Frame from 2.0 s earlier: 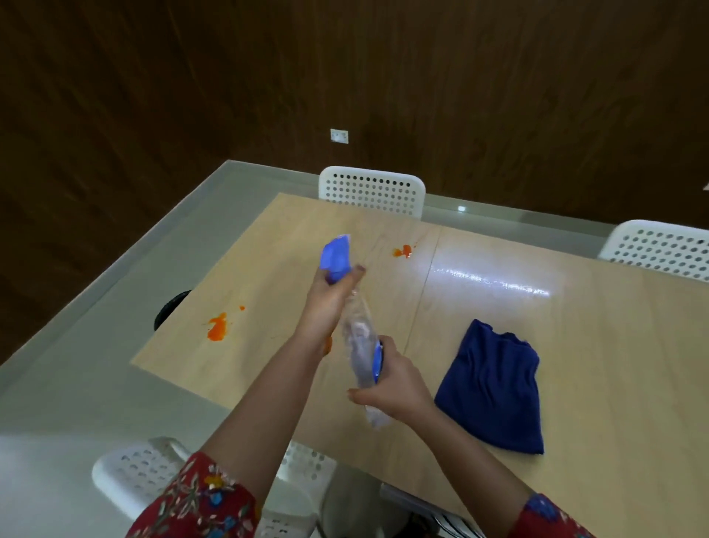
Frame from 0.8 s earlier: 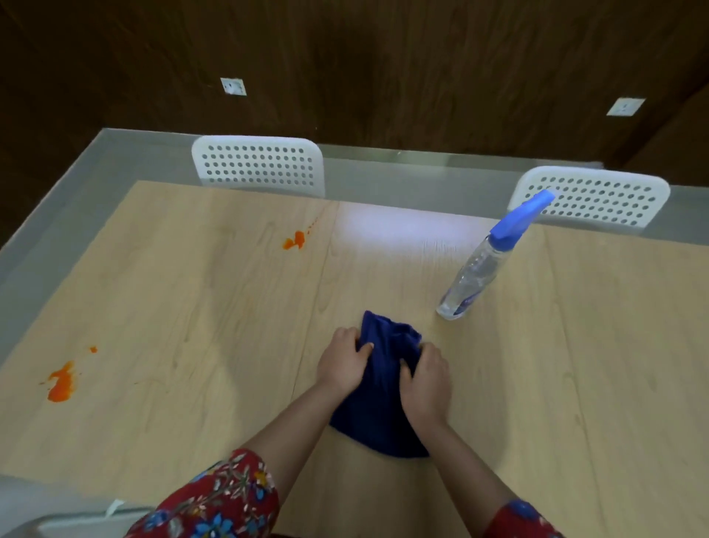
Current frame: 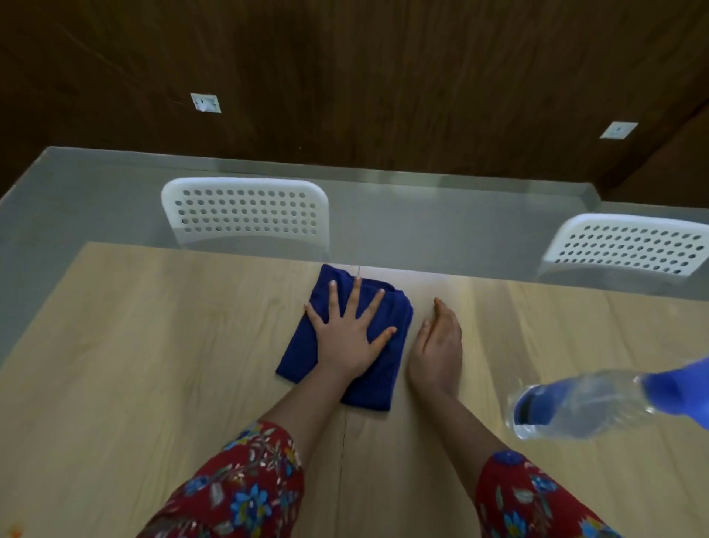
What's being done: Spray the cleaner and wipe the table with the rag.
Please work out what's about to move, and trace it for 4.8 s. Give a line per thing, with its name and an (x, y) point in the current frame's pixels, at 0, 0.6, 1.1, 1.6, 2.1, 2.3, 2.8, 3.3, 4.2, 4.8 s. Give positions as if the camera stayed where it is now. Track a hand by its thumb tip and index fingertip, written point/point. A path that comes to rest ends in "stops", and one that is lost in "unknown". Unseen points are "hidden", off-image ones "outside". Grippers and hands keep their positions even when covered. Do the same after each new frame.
dark blue rag: (346, 337) (339, 325) (333, 305) (140, 287) (62, 319) (28, 386) (88, 362) (63, 358) (180, 292) (281, 341)
left hand: (390, 325)/(377, 288) (367, 311)/(366, 283) (360, 288)/(358, 262) (168, 265)/(160, 244) (89, 291)/(75, 272) (59, 351)/(41, 329) (130, 343)/(139, 310) (102, 332)/(82, 310) (215, 273)/(209, 249) (308, 335)/(314, 301)
right hand: (430, 321)/(439, 301) (413, 323)/(423, 301) (396, 310)/(407, 287) (286, 297)/(294, 268) (284, 299)/(291, 274) (281, 300)/(289, 275) (281, 300)/(288, 276) (280, 302)/(286, 275) (295, 291)/(296, 261) (389, 301)/(398, 277)

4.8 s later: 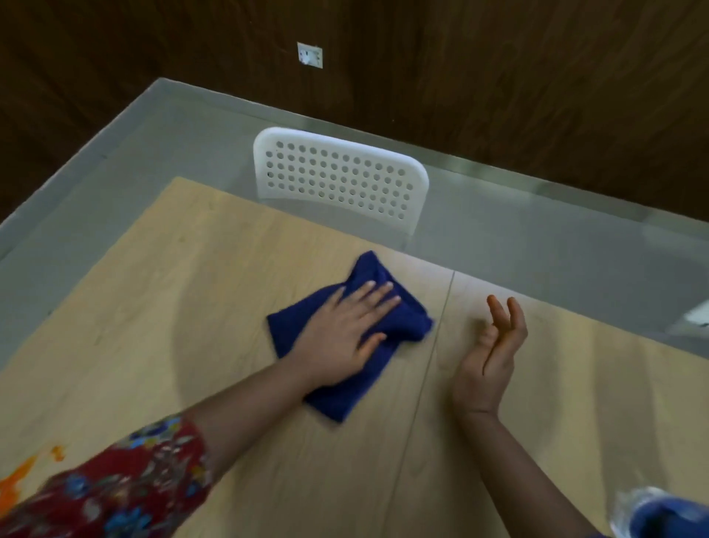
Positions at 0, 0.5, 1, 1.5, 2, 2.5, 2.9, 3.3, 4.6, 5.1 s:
dark blue rag: (350, 335) (379, 375) (328, 374) (249, 323) (28, 376) (137, 406) (246, 415) (259, 372) outside (184, 526)
left hand: (379, 336)/(394, 298) (416, 374)/(427, 334) (362, 375)/(376, 334) (282, 323)/(295, 288) (53, 345)/(58, 311) (168, 396)/(186, 351) (276, 405)/(281, 358) (290, 354)/(278, 314) outside/(344, 504) (223, 522)/(242, 462)
right hand: (493, 326)/(509, 299) (500, 328)/(514, 302) (424, 337)/(428, 300) (311, 347)/(333, 306) (315, 345)/(333, 308) (321, 344)/(327, 314) (340, 356)/(332, 333) (431, 480)/(431, 426) (381, 508)/(384, 448) (271, 494)/(294, 437)

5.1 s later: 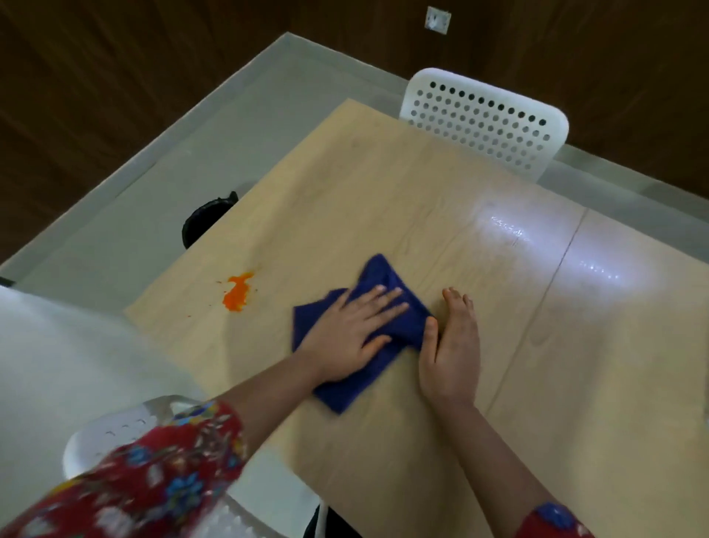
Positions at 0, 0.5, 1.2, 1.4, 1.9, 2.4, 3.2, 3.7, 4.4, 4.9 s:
dark blue rag: (359, 332) (325, 325) (209, 293) (274, 361) (319, 321) (393, 335) (310, 407) (265, 361) (319, 324) (376, 315)
left hand: (387, 335)/(404, 301) (355, 338)/(370, 300) (240, 276)/(232, 247) (303, 369)/(322, 332) (347, 325)/(354, 286) (426, 338)/(426, 299) (339, 412)/(348, 369) (290, 368)/(304, 331) (349, 337)/(359, 297) (424, 322)/(411, 275)
right hand: (436, 317)/(448, 292) (405, 323)/(417, 292) (402, 322)/(417, 291) (406, 325)/(418, 292) (431, 327)/(433, 296) (538, 382)/(538, 359) (481, 407)/(486, 375) (389, 375)/(402, 342) (413, 377)/(418, 352) (472, 395)/(455, 383)

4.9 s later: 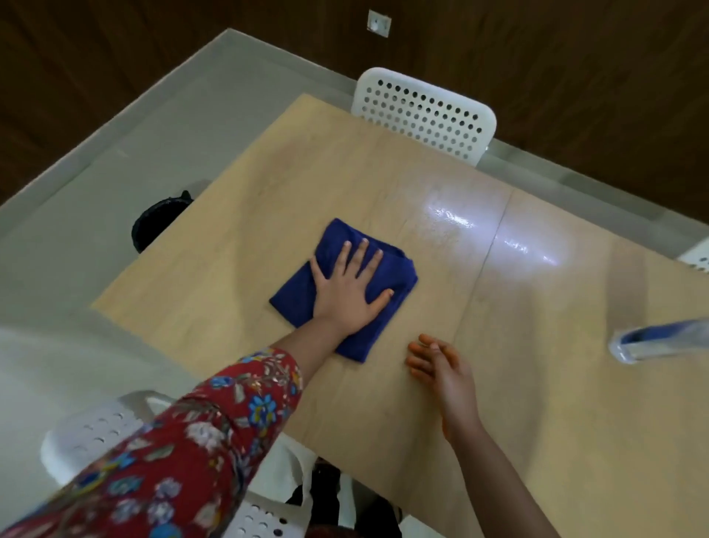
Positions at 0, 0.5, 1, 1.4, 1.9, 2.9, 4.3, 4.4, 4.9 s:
dark blue rag: (347, 288) (399, 349) (402, 367) (407, 369) (401, 352) (423, 414) (414, 355) (373, 393) (272, 364)
left hand: (389, 290)/(375, 251) (366, 309)/(357, 302) (353, 323)/(350, 317) (389, 310)/(381, 310) (369, 328)/(339, 312) (341, 388)/(360, 356) (191, 386)/(185, 368) (182, 385)/(185, 365) (120, 366)/(139, 339)
right hand: (434, 345)/(419, 338) (413, 350)/(429, 363) (445, 366)/(464, 359) (461, 359)/(466, 359) (436, 362)/(459, 367) (451, 460)/(452, 433) (388, 345)/(379, 312) (348, 394)/(333, 358) (244, 371)/(227, 345)

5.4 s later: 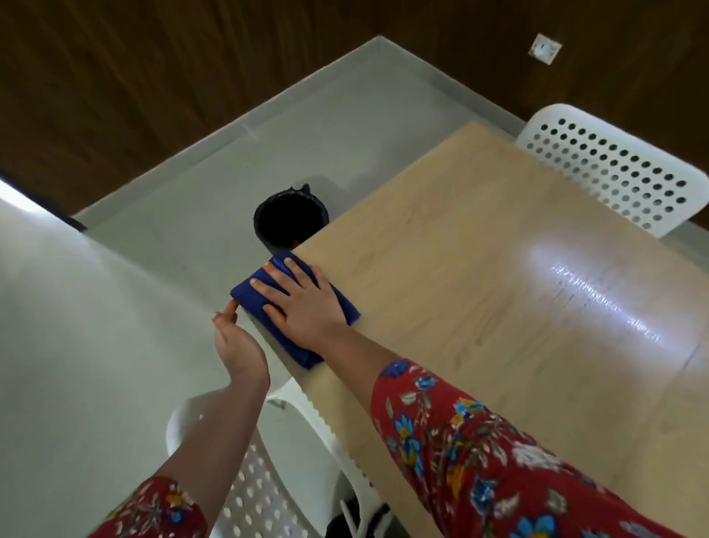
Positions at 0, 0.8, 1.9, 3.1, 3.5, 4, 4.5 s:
dark blue rag: (295, 308) (418, 209) (486, 269) (634, 355) (695, 317) outside outside
left hand: (219, 317)/(236, 301) (378, 228)/(368, 203) (407, 224)/(412, 204) (532, 377)/(534, 342) (530, 381)/(536, 346) (544, 401)/(540, 360) (539, 533)/(542, 478)
right hand: (268, 306)/(257, 280) (394, 198)/(386, 177) (459, 256)/(452, 229) (608, 334)/(602, 302) (672, 294)/(672, 270) (611, 536)/(598, 481) outside

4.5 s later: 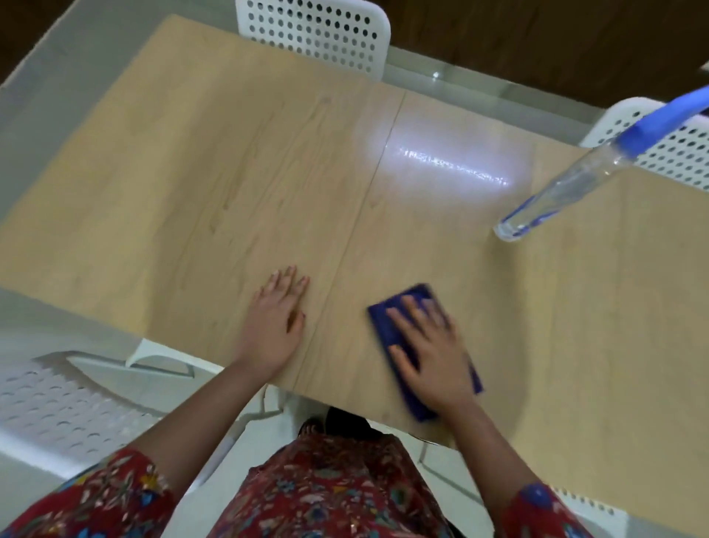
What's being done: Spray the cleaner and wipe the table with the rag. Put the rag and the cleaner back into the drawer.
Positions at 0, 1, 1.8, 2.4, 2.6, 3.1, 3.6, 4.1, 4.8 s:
dark blue rag: (424, 352) (417, 449) outside outside outside outside (325, 466) (319, 480) outside
white drawer with metal handle: hidden (414, 408) (414, 408) (414, 408) (414, 408) (414, 408) (432, 424) (424, 447) outside
left hand: (300, 309)/(303, 277) (354, 349)/(353, 359) (595, 460)/(557, 421) outside/(474, 490) (424, 495)/(426, 480) (417, 466)/(439, 477) (300, 436)/(309, 434) (304, 454)/(307, 437) outside/(327, 525)
right hand: (395, 345)/(396, 309) (475, 409)/(417, 373) outside/(691, 489) outside (565, 537)/(535, 503) outside/(411, 511) (408, 464)/(421, 429) (388, 475)/(400, 468) outside

